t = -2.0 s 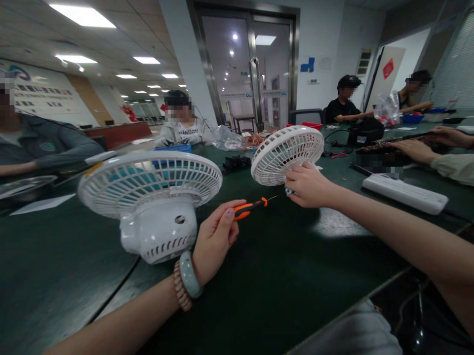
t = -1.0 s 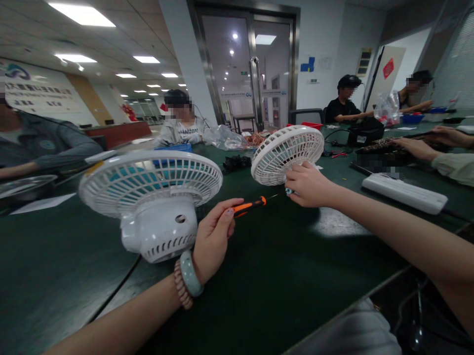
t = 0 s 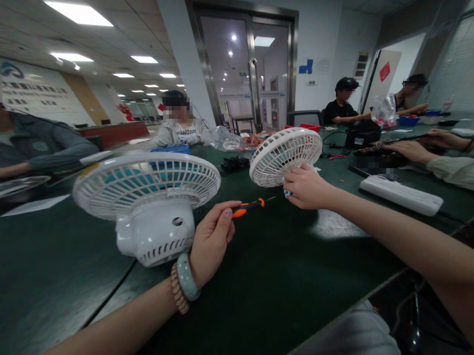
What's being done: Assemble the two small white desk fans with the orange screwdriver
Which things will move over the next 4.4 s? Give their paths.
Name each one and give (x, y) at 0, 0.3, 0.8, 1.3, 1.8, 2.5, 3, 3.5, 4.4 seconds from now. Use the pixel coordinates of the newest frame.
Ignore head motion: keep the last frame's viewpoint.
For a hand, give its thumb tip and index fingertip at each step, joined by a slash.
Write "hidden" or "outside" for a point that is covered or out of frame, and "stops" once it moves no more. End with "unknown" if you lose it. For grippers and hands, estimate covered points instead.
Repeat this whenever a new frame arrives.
left hand: (231, 213)/(239, 205) (230, 211)/(227, 206) (231, 213)/(229, 213) (238, 224)/(231, 216) (230, 212)/(229, 212) (232, 213)/(237, 210) (232, 212)/(241, 210) (234, 211)/(239, 204) (236, 213)/(241, 212)

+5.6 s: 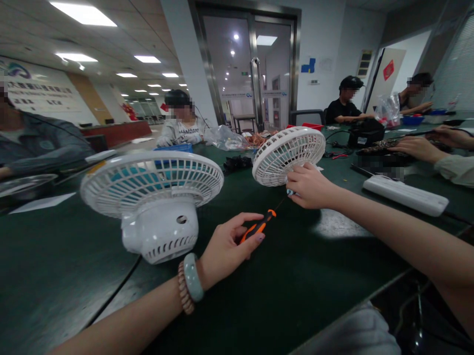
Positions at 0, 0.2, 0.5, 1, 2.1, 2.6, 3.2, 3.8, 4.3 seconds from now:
orange and black screwdriver: (262, 223) (264, 224) (261, 222) (253, 209) stops
left hand: (265, 237)/(262, 220) (267, 245)/(265, 222) (261, 235)/(262, 218) (245, 217)/(243, 206) (240, 217)/(241, 206) (236, 212)/(241, 207) stops

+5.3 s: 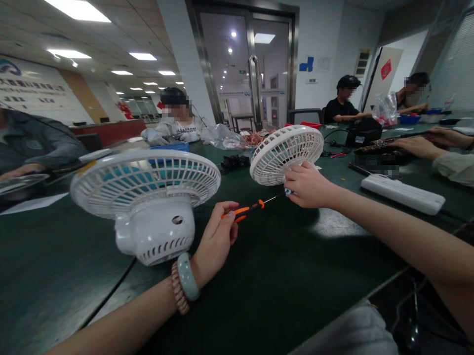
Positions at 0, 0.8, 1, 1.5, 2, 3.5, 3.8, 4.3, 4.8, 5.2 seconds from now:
white desk fan with white cord: (288, 160) (289, 160) (288, 160) (289, 161) (288, 161) (289, 161) (288, 163) (282, 169) (277, 173) (278, 173)
orange and black screwdriver: (250, 208) (250, 209) (250, 209) (254, 217) (258, 221) (253, 224) (251, 224) (249, 223) (247, 227) (247, 227)
left hand: (233, 213)/(238, 208) (231, 217)/(237, 210) (233, 219)/(239, 211) (239, 216)/(247, 212) (259, 229)/(256, 223) (259, 245)/(264, 228) (258, 244)/(260, 227) (256, 243)/(259, 224) (252, 231)/(251, 195) (249, 229)/(253, 195)
right hand: (289, 195)/(290, 190) (289, 195)/(290, 191) (289, 196)/(290, 190) (289, 196)/(289, 190) (286, 198)/(290, 190) (289, 195)/(289, 190) (287, 194)/(288, 192) (277, 202)/(280, 204) (272, 215)/(274, 213) (272, 215)/(274, 214)

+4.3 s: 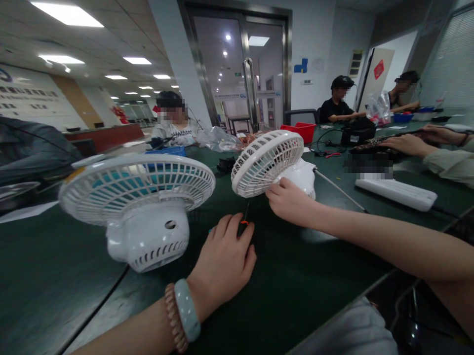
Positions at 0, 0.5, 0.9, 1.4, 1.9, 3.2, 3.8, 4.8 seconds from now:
white desk fan with white cord: (277, 171) (272, 175) (272, 174) (271, 175) (272, 175) (285, 166) stops
left hand: (252, 246)/(254, 227) (246, 234)/(245, 197) (244, 232)/(247, 198) unknown
right hand: (272, 204)/(275, 205) (267, 217)/(270, 214) (267, 217)/(270, 215) (265, 222)/(265, 220) (301, 160)/(304, 168) (309, 166)/(305, 157) (307, 165)/(306, 158) (306, 169)/(303, 162)

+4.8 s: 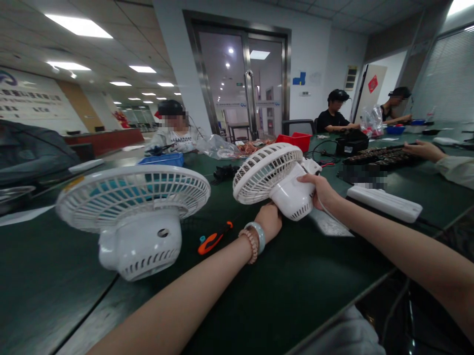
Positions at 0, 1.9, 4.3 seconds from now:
white desk fan with white cord: (278, 180) (287, 173) (289, 178)
left hand: (279, 214)/(282, 208) (286, 217)/(290, 210) (152, 240)/(140, 216)
right hand: (298, 180)/(296, 173) (306, 173)/(303, 179) (314, 175)/(312, 181)

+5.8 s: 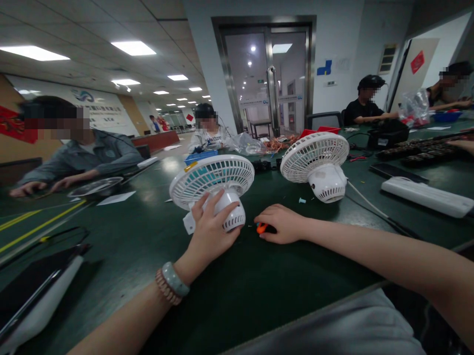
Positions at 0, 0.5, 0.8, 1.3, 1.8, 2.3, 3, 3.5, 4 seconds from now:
white desk fan with blue blades: (213, 192) (217, 192) (223, 193) (224, 194) (231, 196) (223, 197) stops
orange and black screwdriver: (266, 228) (274, 227) (274, 228) hidden hidden hidden (278, 209) stops
left hand: (236, 225)/(237, 206) (235, 226)/(240, 215) (235, 230)/(243, 220) (235, 232)/(242, 221) (238, 236)/(248, 225) (240, 235)/(252, 220) (243, 239)/(254, 223) (244, 237)/(255, 225) (242, 235)/(252, 231)
right hand: (263, 238)/(255, 225) (273, 236)/(259, 225) (270, 237)/(258, 226) (268, 240)/(248, 234) (268, 241)/(252, 236) (269, 240)/(254, 234) (265, 240)/(253, 236) (265, 240)/(255, 232) (265, 237)/(259, 226)

